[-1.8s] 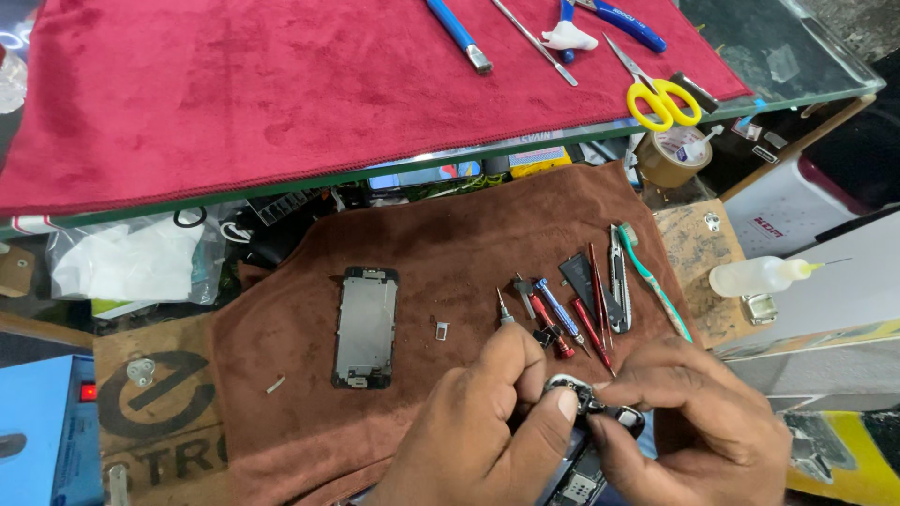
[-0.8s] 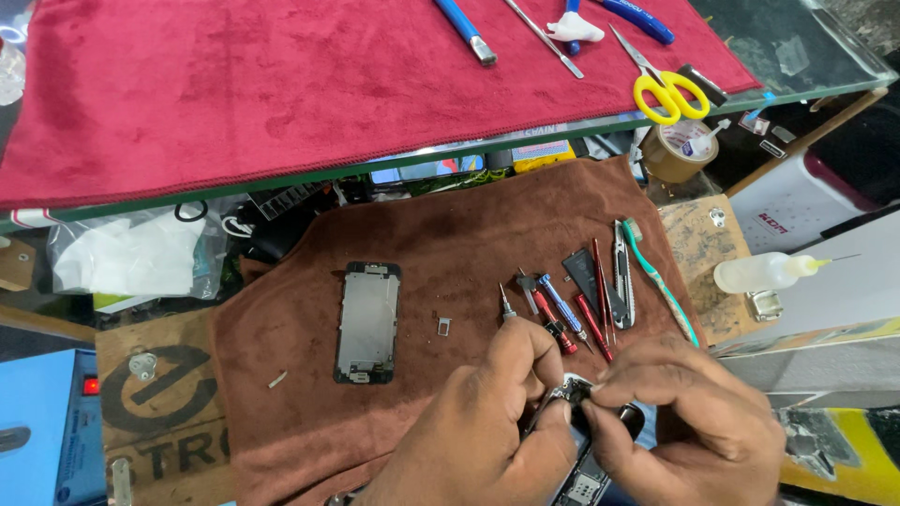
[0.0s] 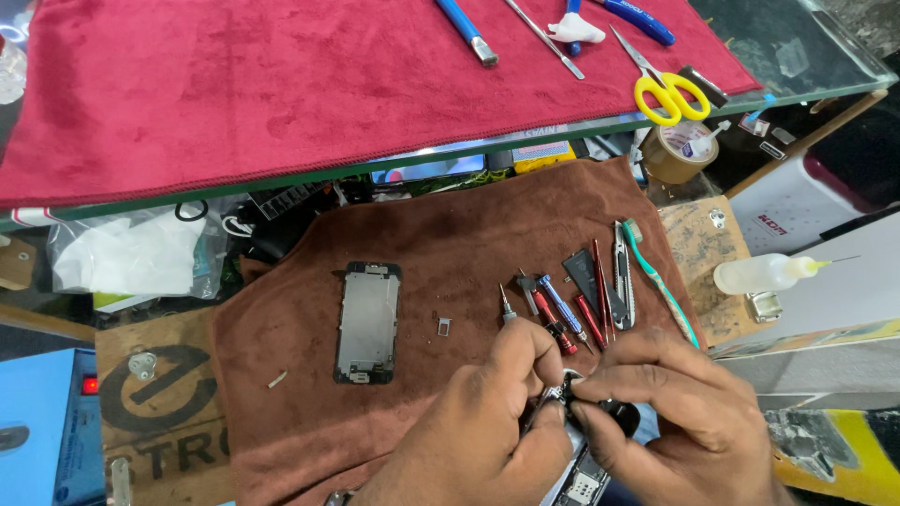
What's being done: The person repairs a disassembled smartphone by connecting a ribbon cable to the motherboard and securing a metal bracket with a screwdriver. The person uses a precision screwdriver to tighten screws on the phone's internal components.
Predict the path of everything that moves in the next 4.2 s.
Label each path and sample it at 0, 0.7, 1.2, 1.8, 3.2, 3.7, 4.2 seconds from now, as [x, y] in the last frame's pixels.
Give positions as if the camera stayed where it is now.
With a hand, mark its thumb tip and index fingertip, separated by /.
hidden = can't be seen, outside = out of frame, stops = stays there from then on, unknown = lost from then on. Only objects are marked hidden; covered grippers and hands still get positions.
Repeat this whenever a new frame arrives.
small metal bracket: [570, 391] [570, 395] [579, 394] [570, 395] [585, 379] [596, 364] [585, 370]
left hand: [549, 418]/[546, 381] [551, 421]/[547, 384] [551, 419]/[546, 381] [550, 403]/[544, 373] [555, 396]/[545, 376] stops
right hand: [580, 413]/[586, 384] [581, 419]/[586, 382] [595, 419]/[590, 387] [589, 411]/[581, 383] [600, 404]/[594, 370] [616, 392]/[613, 368] [599, 394]/[594, 361]

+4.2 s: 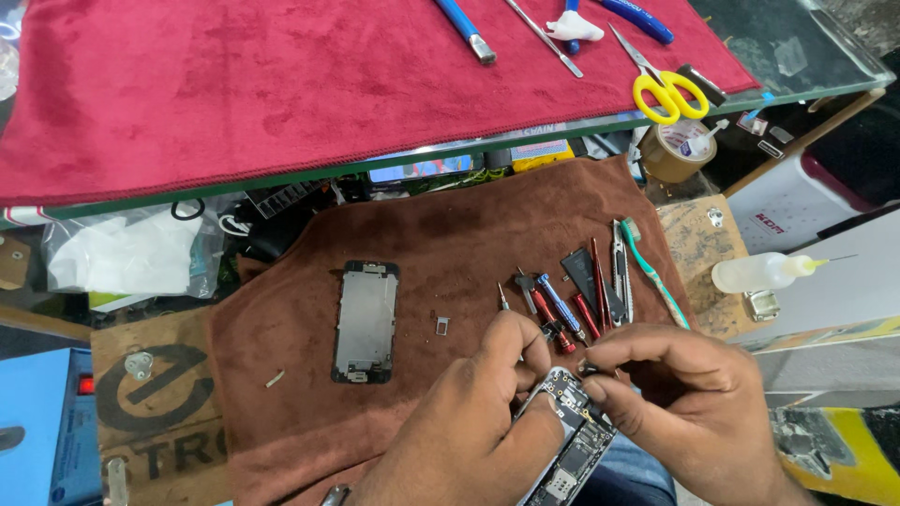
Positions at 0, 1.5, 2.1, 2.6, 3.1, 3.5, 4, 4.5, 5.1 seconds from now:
opened smartphone body: [562, 457] [557, 464] [551, 465] [546, 463] [547, 467] [546, 466] [544, 457] stops
small metal bracket: [585, 370] [592, 376] [593, 373] [592, 371] [593, 371] [589, 375] [588, 370] [587, 362] [589, 334]
left hand: [557, 390]/[543, 375] [557, 412]/[560, 390] [552, 408]/[565, 392] [541, 403]/[575, 393] [558, 410]/[582, 401] [551, 409]/[572, 404] [542, 392]/[565, 395] [556, 400]/[577, 388] [553, 407]/[573, 395]
right hand: [599, 394]/[594, 360] [610, 393]/[602, 366] [614, 390]/[601, 363] [612, 385]/[593, 356] [609, 390]/[598, 356] [608, 394]/[596, 362] [608, 388]/[596, 354] [610, 377]/[594, 347] [618, 327]/[601, 329]

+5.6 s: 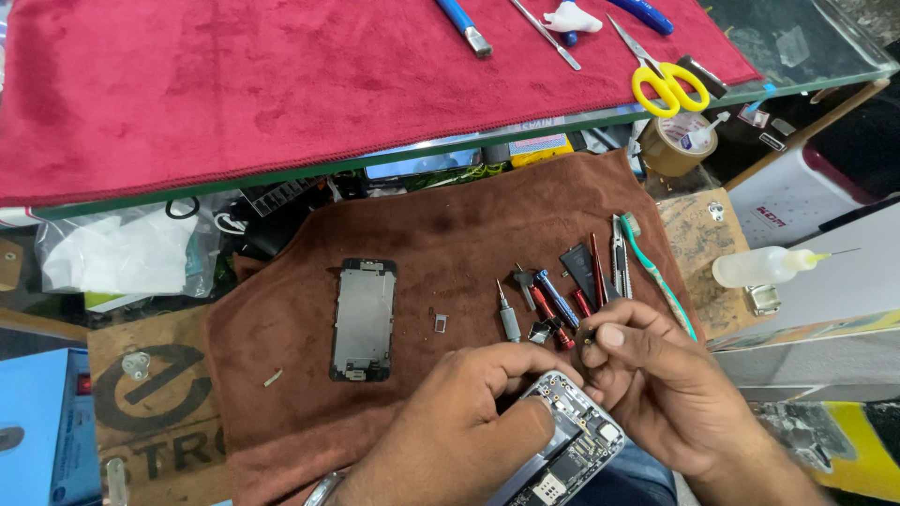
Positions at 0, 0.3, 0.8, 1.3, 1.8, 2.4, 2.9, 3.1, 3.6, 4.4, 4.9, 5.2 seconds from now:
opened smartphone body: [551, 458] [551, 459] [553, 464] [549, 463] [549, 464] [554, 463] [541, 440] [541, 440] [539, 444] [538, 443] [535, 437] [503, 421]
small metal bracket: [589, 336] [582, 372] [565, 392] hidden hidden hidden hidden hidden hidden hidden hidden hidden
left hand: [553, 407]/[575, 397] [553, 408]/[581, 387] [561, 417]/[585, 392] [553, 410]/[577, 385] [548, 410]/[581, 380] [556, 419]/[563, 423] [550, 389]/[572, 374] [548, 380]/[567, 377] [539, 382]/[555, 386] [541, 390]/[558, 387] [541, 374]/[557, 379] [505, 347]/[528, 343]
right hand: [618, 331]/[602, 328] [601, 392]/[596, 372] [587, 415]/[583, 404] [573, 418]/[571, 388] [576, 409]/[569, 388] [589, 394]/[579, 368] [585, 390]/[581, 356] [588, 393]/[583, 366] [581, 411]/[574, 375] [585, 407]/[576, 375] [580, 386]/[571, 361] [601, 324]/[574, 313]

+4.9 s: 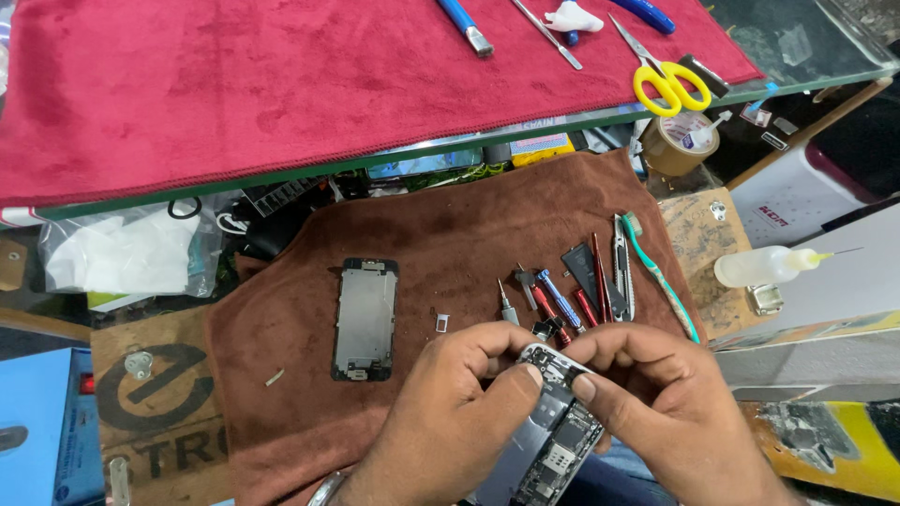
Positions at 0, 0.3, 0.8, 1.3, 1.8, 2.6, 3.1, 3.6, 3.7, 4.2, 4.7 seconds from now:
opened smartphone body: [534, 436] [503, 419] [402, 450] [428, 456] [426, 473] [427, 467] stops
grey precision screwdriver: [509, 313] [509, 313] [493, 334] [486, 276] [484, 274] [492, 281] [478, 284] [497, 281] [493, 279] [475, 273] [469, 274]
left hand: [541, 372]/[556, 377] [505, 345]/[527, 341] [372, 376]/[400, 348] [397, 397]/[421, 354] [393, 422]/[416, 370] [393, 417]/[416, 366] [394, 411]/[415, 363] stops
right hand: [580, 385]/[570, 359] [601, 323]/[573, 311] [527, 335]/[507, 324] [507, 278]/[511, 265] [505, 264]/[512, 253] [521, 250]/[509, 255] [499, 263]/[493, 268] [537, 248]/[516, 257] [531, 248]/[516, 257] [488, 268]/[495, 260] [482, 270]/[488, 267]

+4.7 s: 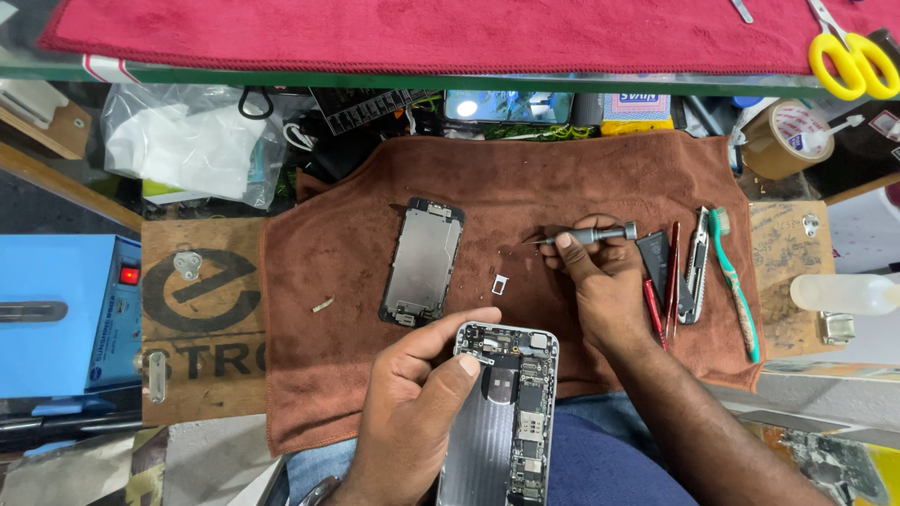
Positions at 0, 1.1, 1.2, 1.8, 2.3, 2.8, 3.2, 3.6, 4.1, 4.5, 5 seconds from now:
grey precision screwdriver: [582, 236] [610, 343] [606, 346] [597, 350] [605, 374] [597, 385] [594, 397] [657, 336] [556, 280] [528, 264] [528, 264]
left hand: [475, 359]/[497, 316] [521, 388]/[517, 378] [517, 391]/[517, 378] [515, 393]/[520, 387] [512, 388]/[515, 382] [517, 390]/[515, 385] [518, 398]/[513, 391] [506, 380]/[476, 329] [466, 351]/[496, 339] [480, 360]/[509, 341] [491, 372]/[513, 353]
right hand: [564, 239]/[572, 237] [608, 351]/[704, 264] [607, 357]/[699, 268] [598, 364]/[689, 265] [589, 373]/[708, 301] [586, 385]/[701, 316] [578, 395]/[710, 330] [641, 348]/[773, 261] [548, 305]/[575, 237] [556, 292]/[557, 269] [486, 362]/[469, 325]

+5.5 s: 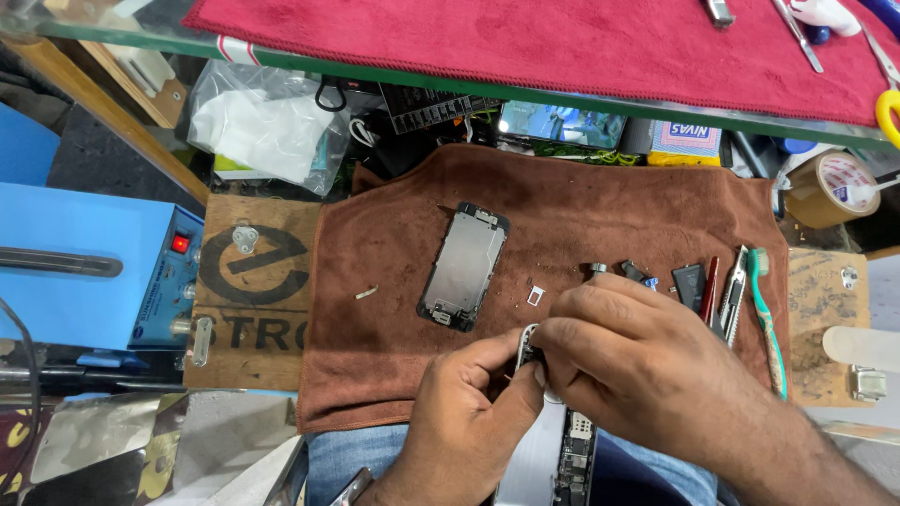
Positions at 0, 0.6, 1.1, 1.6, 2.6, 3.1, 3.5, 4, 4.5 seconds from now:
grey precision screwdriver: [598, 268] [598, 268] [598, 268] [598, 268] [598, 268] [598, 268] [606, 290] [697, 278] [590, 318]
left hand: [547, 370]/[570, 342] [544, 372]/[563, 366] [549, 370]/[568, 353] [541, 370]/[562, 344] [536, 361]/[560, 345] [531, 357]/[552, 337] [531, 359]/[553, 338] [542, 366]/[564, 344] [543, 371]/[566, 353]
right hand: [551, 367]/[542, 336] [568, 369]/[563, 344] [571, 368]/[545, 327] [565, 361]/[553, 334] [588, 318]/[588, 306] [608, 302]/[613, 292] [584, 310]/[615, 254] [637, 314]/[753, 219] [616, 328]/[725, 260]

